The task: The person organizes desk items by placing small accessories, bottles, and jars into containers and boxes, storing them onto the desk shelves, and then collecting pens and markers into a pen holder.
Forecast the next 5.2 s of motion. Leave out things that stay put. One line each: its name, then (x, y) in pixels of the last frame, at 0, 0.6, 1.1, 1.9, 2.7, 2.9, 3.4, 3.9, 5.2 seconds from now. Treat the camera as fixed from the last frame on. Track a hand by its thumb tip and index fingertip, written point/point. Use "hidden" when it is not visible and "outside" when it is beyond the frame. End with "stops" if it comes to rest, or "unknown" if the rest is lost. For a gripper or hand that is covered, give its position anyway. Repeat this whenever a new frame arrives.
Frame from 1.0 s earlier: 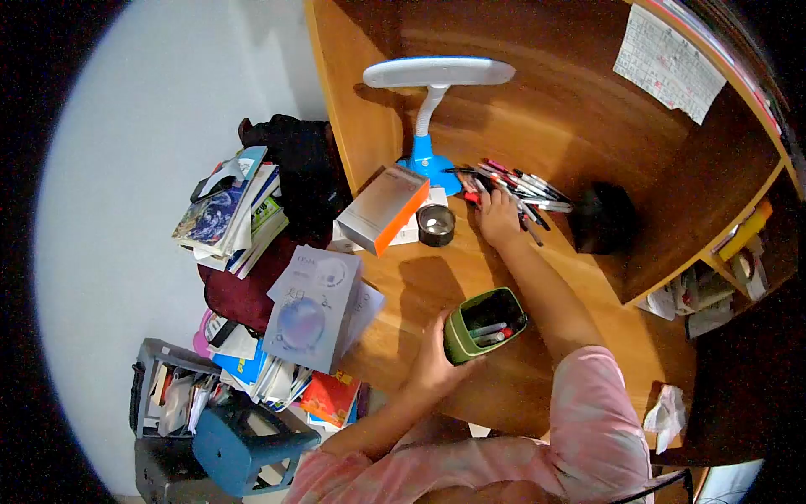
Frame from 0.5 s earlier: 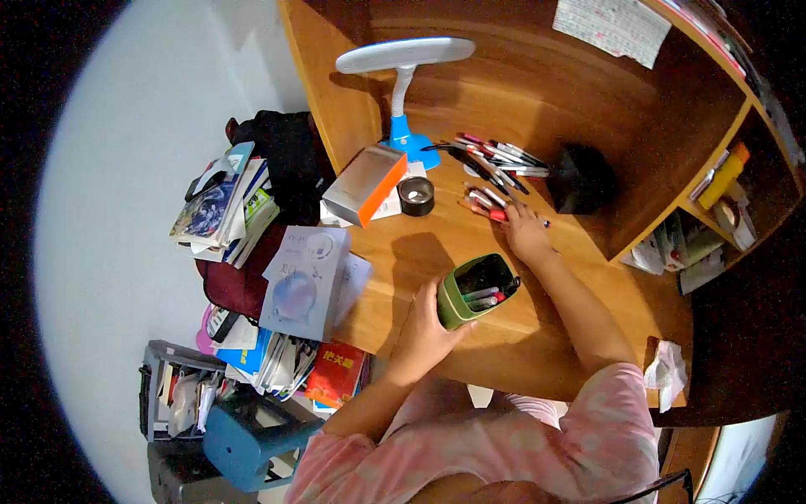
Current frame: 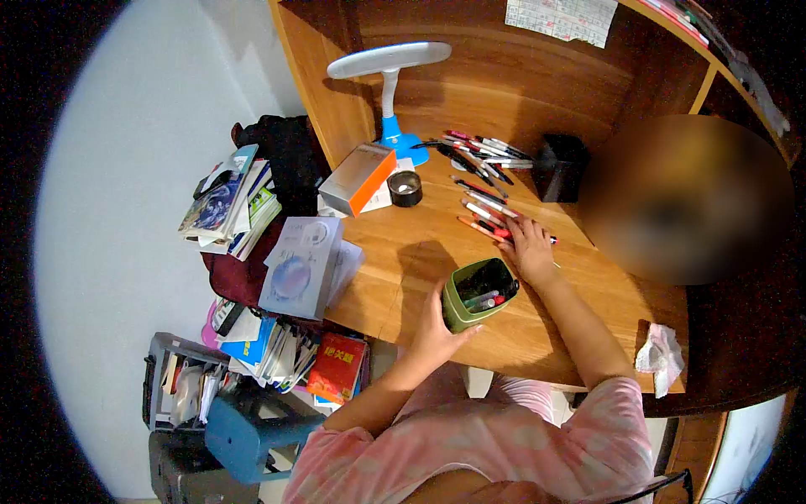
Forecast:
green pen holder: (479, 294) (476, 297) (475, 296) (484, 278) (481, 280) (482, 279) (480, 280) (479, 278) (466, 285)
bunch of red and black pens: (496, 232) (502, 228) (546, 231) (540, 237) (498, 279) (493, 279) (488, 281) (486, 280) (474, 286)
left hand: (478, 326)/(448, 281) (479, 328)/(449, 283) (479, 328)/(448, 284) (483, 310)/(451, 267) (483, 305)/(454, 263) (482, 305)/(452, 263) (485, 308)/(445, 264) (481, 305)/(448, 265) (469, 314)/(429, 272)
right hand: (502, 246)/(511, 222) (515, 244)/(520, 234) (533, 227)/(532, 214) (535, 222)/(534, 227) (497, 269)/(505, 240) (507, 258)/(506, 232) (538, 241)/(544, 236) (513, 250)/(520, 239) (482, 246)/(473, 237)

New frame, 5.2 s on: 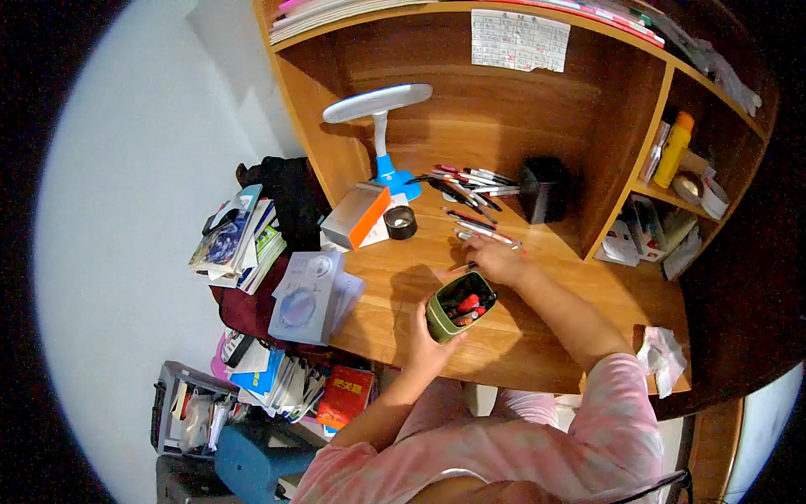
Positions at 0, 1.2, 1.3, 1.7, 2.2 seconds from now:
bunch of white pens: (475, 241) (475, 246) (479, 247) (489, 236) (543, 239)
right hand: (474, 270)/(466, 262) (494, 253)/(491, 244) (494, 257)/(492, 248) (492, 249)/(494, 237) (541, 211)/(536, 231)

